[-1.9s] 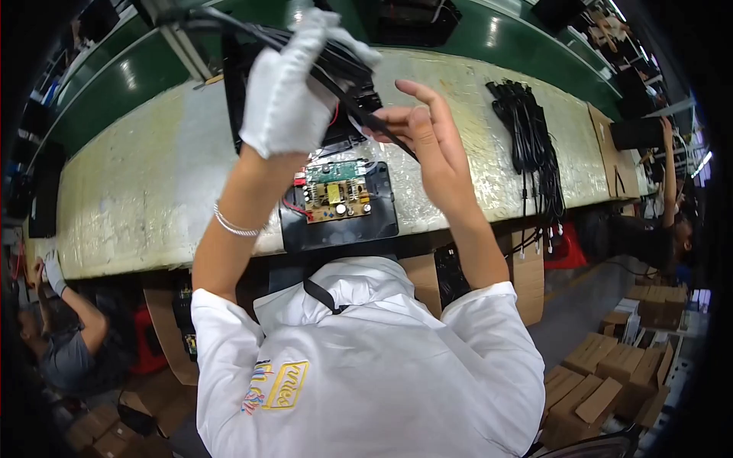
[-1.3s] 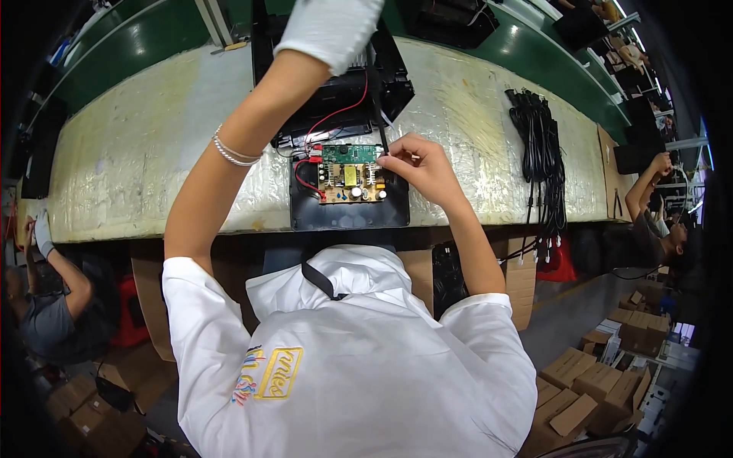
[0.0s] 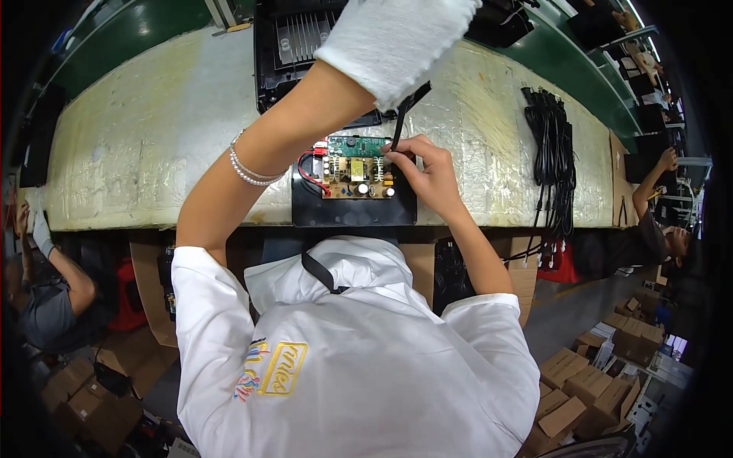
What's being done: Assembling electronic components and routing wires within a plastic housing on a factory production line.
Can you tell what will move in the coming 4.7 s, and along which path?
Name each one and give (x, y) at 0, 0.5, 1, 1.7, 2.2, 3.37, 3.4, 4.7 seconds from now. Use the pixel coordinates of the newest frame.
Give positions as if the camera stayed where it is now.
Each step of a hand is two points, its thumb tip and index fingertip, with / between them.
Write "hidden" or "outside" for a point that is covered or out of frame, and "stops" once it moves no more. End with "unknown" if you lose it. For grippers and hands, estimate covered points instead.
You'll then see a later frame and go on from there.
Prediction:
black power cord: (403, 109) (385, 42) outside stops
thin white cable tie: hidden hidden hidden (406, 129) (379, 116) (412, 130) stops
left hand: (446, 7)/outside outside (366, 147)/(370, 141) (393, 135)/(386, 127) (376, 118)/(368, 114) (383, 142)/(409, 121) (382, 142)/(409, 121) (391, 142)/(414, 128)
right hand: (392, 157)/(388, 150) (392, 162)/(393, 156) (431, 70)/(433, 69) (418, 127)/(416, 125) (404, 141)/(403, 132) (419, 135)/(420, 128) stops

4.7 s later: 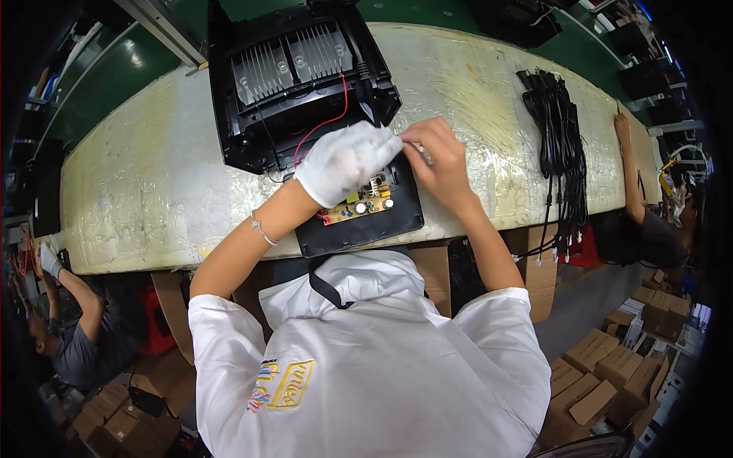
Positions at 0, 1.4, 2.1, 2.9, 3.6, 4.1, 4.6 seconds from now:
black cover with circuit board: (360, 206) (360, 206) (360, 206) (368, 197) (366, 198) (364, 193) (367, 192)
left hand: (376, 161)/(397, 143) (406, 145)/(377, 139) (338, 283)/(342, 274) (321, 193)/(312, 171) (324, 189)/(315, 167) (322, 182)/(318, 155) (323, 187)/(324, 163)
right hand: (404, 143)/(404, 138) (419, 140)/(427, 135) (315, 157)/(300, 149) (340, 141)/(305, 127) (345, 153)/(322, 147) (345, 152)/(319, 142) (350, 158)/(333, 153)

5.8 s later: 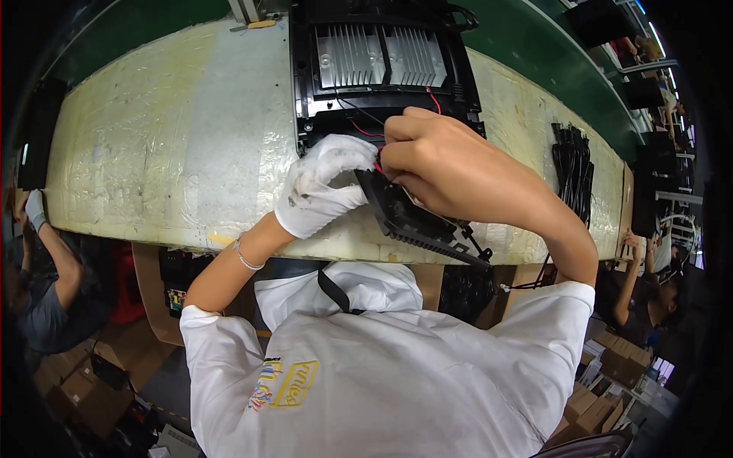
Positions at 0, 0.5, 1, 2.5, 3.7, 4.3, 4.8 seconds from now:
black plastic housing with heatsinks: (381, 71) (381, 71) (391, 77) outside stops
black cover with circuit board: (421, 220) (419, 215) (410, 60) outside stops
left hand: (370, 190)/(370, 169) (362, 193)/(367, 166) (318, 6)/(276, 7) (394, 36)/(389, 27) (391, 59)/(389, 40) (390, 59)/(388, 39) (389, 60)/(392, 45)
right hand: (409, 177)/(402, 168) (431, 196)/(474, 154) outside (412, 67)/(416, 39) (398, 60)/(401, 42) unknown

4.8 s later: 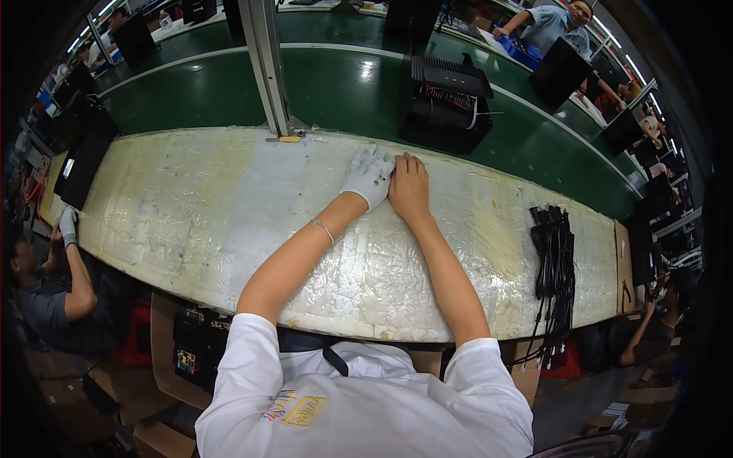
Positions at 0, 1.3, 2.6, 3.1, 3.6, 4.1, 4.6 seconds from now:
black plastic housing with heatsinks: (86, 158) (86, 158) (136, 206) (201, 231) (361, 224) (399, 194) (413, 232)
black cover with circuit board: hidden hidden (115, 184) (196, 227) (356, 273) (390, 203) (380, 316)
left hand: (387, 173)/(390, 159) (388, 174)/(391, 158) (177, 189)/(170, 193) (151, 244)/(150, 223) (312, 256)/(296, 204) (359, 207)/(352, 183) (328, 349)/(341, 322)
right hand: (397, 173)/(399, 156) (395, 174)/(399, 158) (339, 197)/(343, 163) (282, 262)/(270, 210) (407, 328)/(407, 285) (455, 226)/(459, 184) (524, 288)/(540, 275)

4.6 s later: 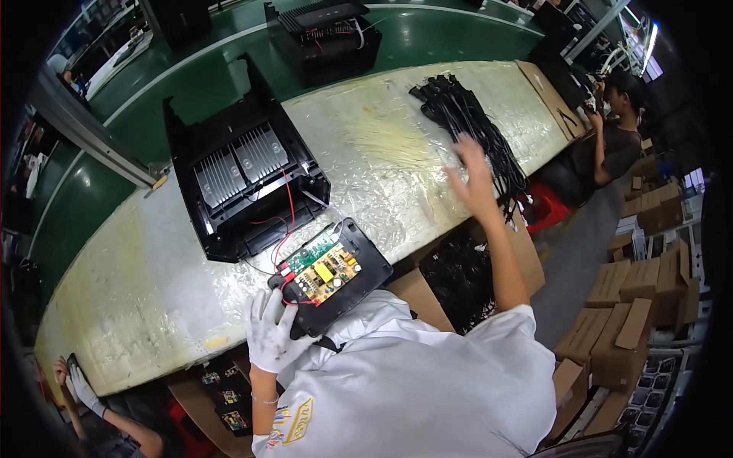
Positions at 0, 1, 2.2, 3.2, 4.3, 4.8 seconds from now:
black power cord: hidden (228, 145) (288, 139) (253, 118) stops
thin white cable tie: hidden hidden hidden (346, 186) (318, 211) (348, 208)
left hand: (305, 332)/(295, 303) (168, 108)/(178, 95) (228, 68)/(259, 94) (322, 221)/(322, 222) (313, 228)/(312, 226) (327, 224)/(342, 203)
right hand: (446, 167)/(455, 146) (331, 218)/(310, 206) (343, 239)/(346, 233) (363, 170)/(361, 169) (343, 222)/(337, 220) (348, 216)/(347, 207)

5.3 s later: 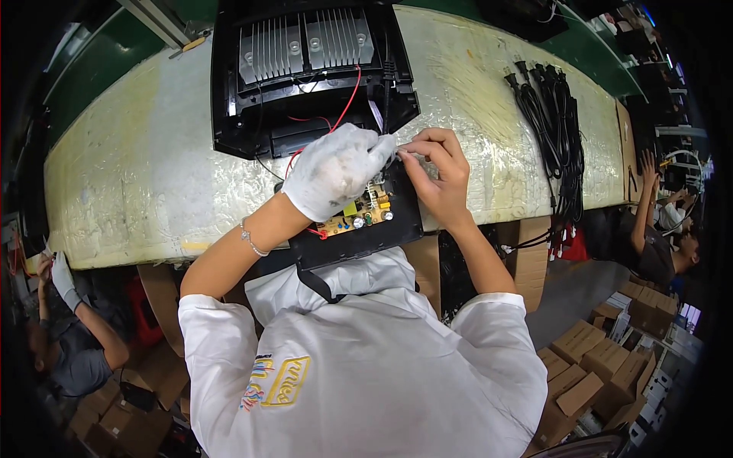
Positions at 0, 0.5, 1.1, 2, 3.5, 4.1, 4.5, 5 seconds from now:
black cover with circuit board: (357, 218) (357, 218) (357, 218) (362, 199) (359, 201) (364, 199) stops
thin white cable tie: (397, 149) (412, 146) (418, 146) hidden hidden hidden hidden hidden
left hand: (362, 164)/(394, 141) (394, 161)/(413, 144) (398, 146)/(387, 126) (328, 260)/(330, 239) (319, 188)/(305, 160) stops
right hand: (405, 155)/(408, 148) (412, 156)/(413, 150) (437, 143)/(437, 142) (391, 175)/(376, 160) (342, 141)/(338, 130) (347, 142)/(331, 130) (330, 134)/(320, 127) (328, 128)/(318, 118)

